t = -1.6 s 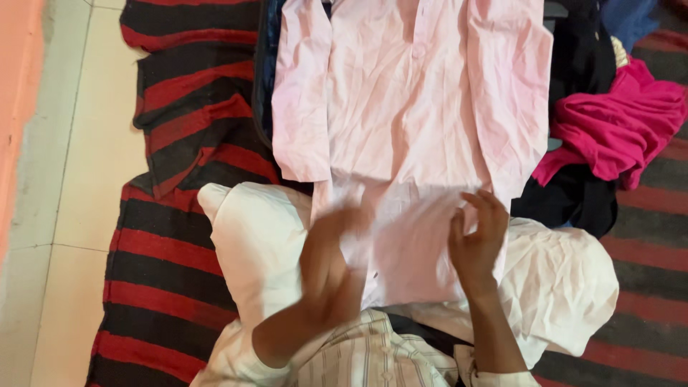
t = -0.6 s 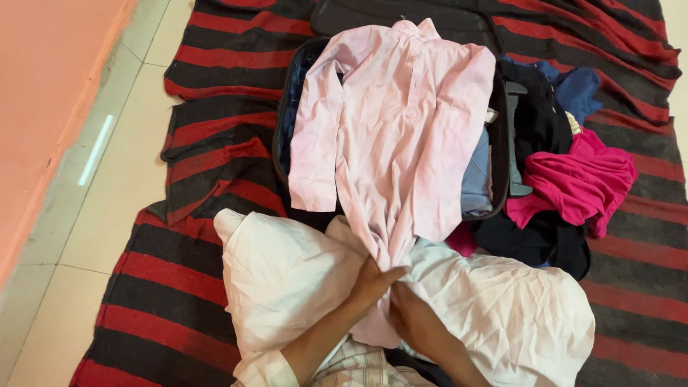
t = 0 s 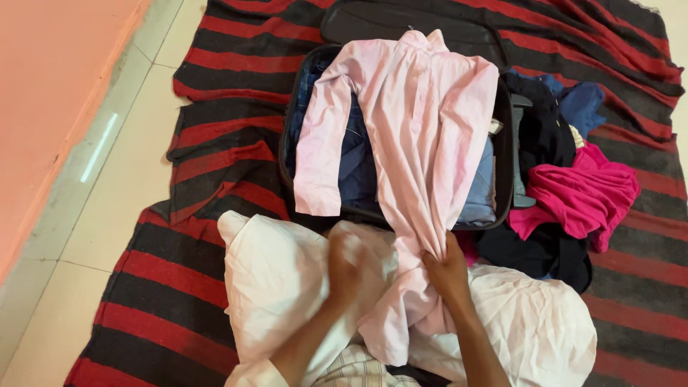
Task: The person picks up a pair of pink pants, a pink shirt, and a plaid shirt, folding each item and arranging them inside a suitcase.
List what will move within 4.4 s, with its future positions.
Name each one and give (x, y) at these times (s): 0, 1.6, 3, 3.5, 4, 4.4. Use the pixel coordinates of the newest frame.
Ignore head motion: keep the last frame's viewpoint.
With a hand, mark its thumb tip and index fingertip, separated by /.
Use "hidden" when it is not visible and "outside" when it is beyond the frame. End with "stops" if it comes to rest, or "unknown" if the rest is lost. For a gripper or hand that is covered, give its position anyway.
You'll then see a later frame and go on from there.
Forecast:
light pink long shirt: (417, 161) (415, 156) hidden (586, 149) (585, 157) (581, 161)
left hand: (372, 251)/(351, 230) (407, 178)/(393, 159) (463, 245)/(470, 220) (411, 231)/(420, 219) stops
right hand: (423, 252)/(435, 227) (407, 214)/(425, 187) unknown

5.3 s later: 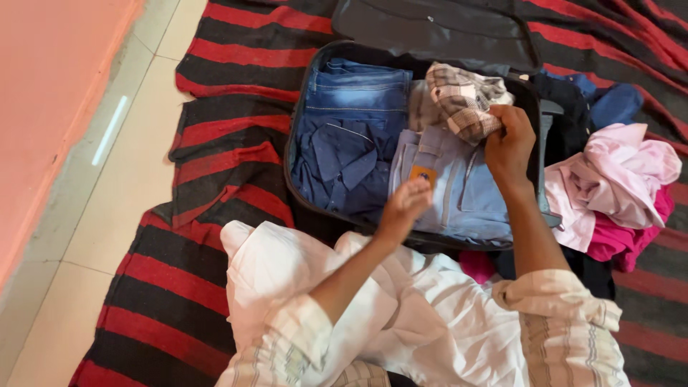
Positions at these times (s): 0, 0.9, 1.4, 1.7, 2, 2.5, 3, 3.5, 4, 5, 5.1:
brown plaid shirt: (468, 100) (454, 134) (460, 154) (440, 181) (429, 179) (434, 183) (436, 186) (437, 185) (434, 184) stops
left hand: (428, 201)/(424, 185) (421, 169)/(420, 164) (371, 147)/(411, 147) (412, 197)/(406, 179) (390, 191)/(386, 176) (403, 198)/(394, 172) (409, 193)/(390, 166) (385, 181)/(380, 178) (394, 185)/(382, 185) (393, 184)/(386, 181) (398, 187)/(390, 183)
right hand: (499, 130)/(491, 113) (470, 143)/(474, 134) (486, 185)/(489, 165) (459, 209)/(461, 202) (454, 210)/(456, 201) (457, 211)/(459, 202) (457, 206)/(456, 202) (466, 203)/(466, 196) (466, 203)/(463, 198) (469, 195)/(474, 188) (463, 195)/(466, 189)

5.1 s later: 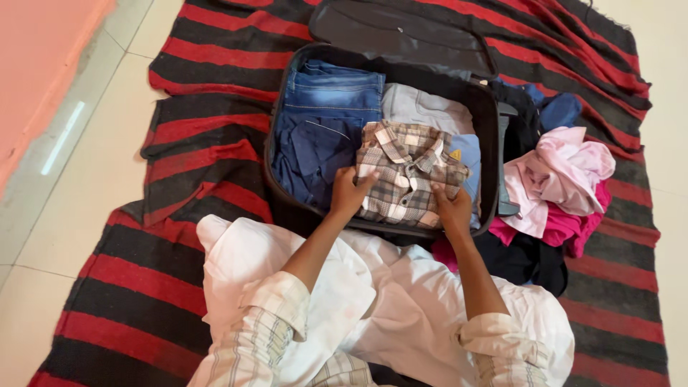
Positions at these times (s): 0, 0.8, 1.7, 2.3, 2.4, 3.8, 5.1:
left hand: (376, 177)/(367, 174) (381, 151)/(372, 140) (407, 175)/(414, 157) (408, 178)/(410, 169) (410, 179)/(410, 170) (405, 172)/(404, 167) (402, 196)/(408, 186)
right hand: (436, 184)/(438, 179) (443, 177)/(456, 171) (417, 177)/(420, 174) (418, 177)/(419, 180) (419, 177)/(418, 179) (414, 177)/(415, 180) (445, 171)/(442, 173)

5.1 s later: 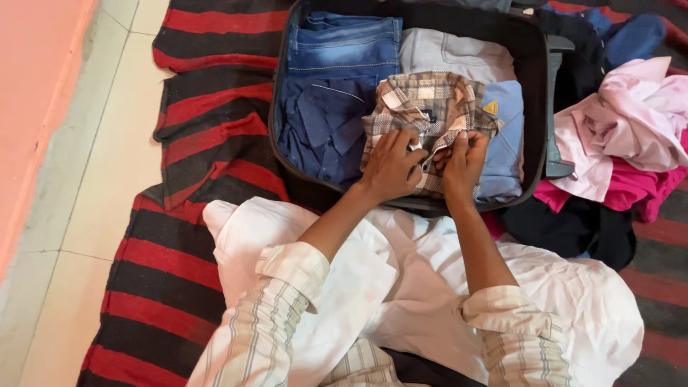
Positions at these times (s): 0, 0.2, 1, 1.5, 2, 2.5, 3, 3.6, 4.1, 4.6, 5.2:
right hand: (465, 133)/(462, 136) (469, 132)/(466, 133) (421, 159)/(426, 161) (427, 158)/(428, 159) (429, 156)/(430, 158) (432, 158)/(432, 159) (430, 159)/(428, 158) (427, 163)/(425, 159) stops

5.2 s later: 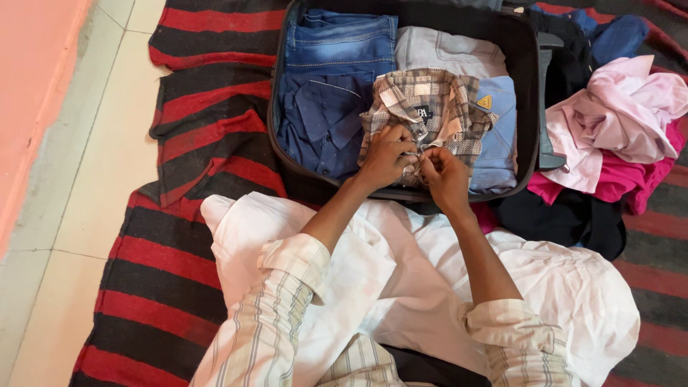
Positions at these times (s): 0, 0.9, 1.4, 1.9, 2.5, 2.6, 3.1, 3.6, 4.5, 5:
brown plaid shirt: (426, 125) (424, 124) (424, 126) (427, 127) (425, 124) (425, 125) (422, 127) (433, 132) (466, 162) (434, 156)
left hand: (414, 163)/(414, 154) (414, 145)/(409, 137) (381, 121)/(363, 107) (402, 125)/(394, 127) (390, 121)/(382, 126) (383, 121)/(376, 119) (395, 134)/(380, 109) (396, 138)/(389, 119) (401, 44)/(418, 17) (372, 54)/(365, 49)
right hand: (422, 157)/(422, 160) (438, 151)/(437, 155) (467, 143)/(475, 138) (440, 152)/(440, 141) (430, 147)/(440, 150) (438, 145)/(448, 150) (453, 153)/(461, 129) (486, 135)/(476, 120) (548, 59)/(542, 69) (537, 46)/(535, 55)

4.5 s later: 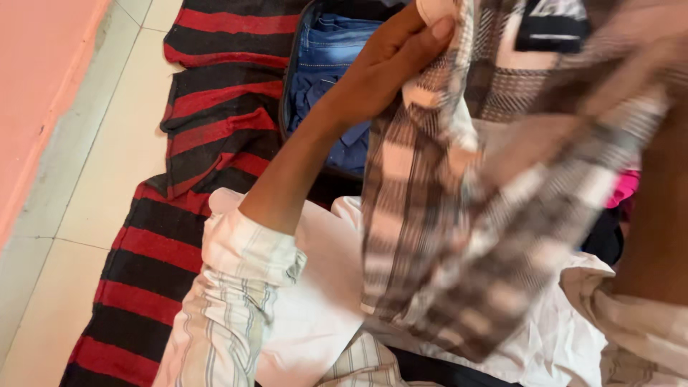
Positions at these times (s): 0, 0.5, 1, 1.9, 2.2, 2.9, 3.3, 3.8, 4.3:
brown plaid shirt: (495, 172) (460, 166) (442, 176) (444, 182) (441, 186) (441, 185) stops
left hand: (437, 50)/(454, 24) (402, 62)/(395, 58) (385, 66)/(385, 42) (435, 128)/(445, 119) (426, 144)/(431, 142) (433, 155)/(436, 147) (443, 156)/(441, 150) (441, 150)/(439, 146) (441, 148)/(435, 145)
right hand: (584, 70)/(577, 81) (572, 59)/(569, 68) (530, 74)/(540, 53) (468, 125)/(464, 137) (439, 161)/(445, 166) (445, 159)/(447, 163) (461, 143)/(459, 151) (447, 147)/(452, 156) (451, 149)/(452, 154)

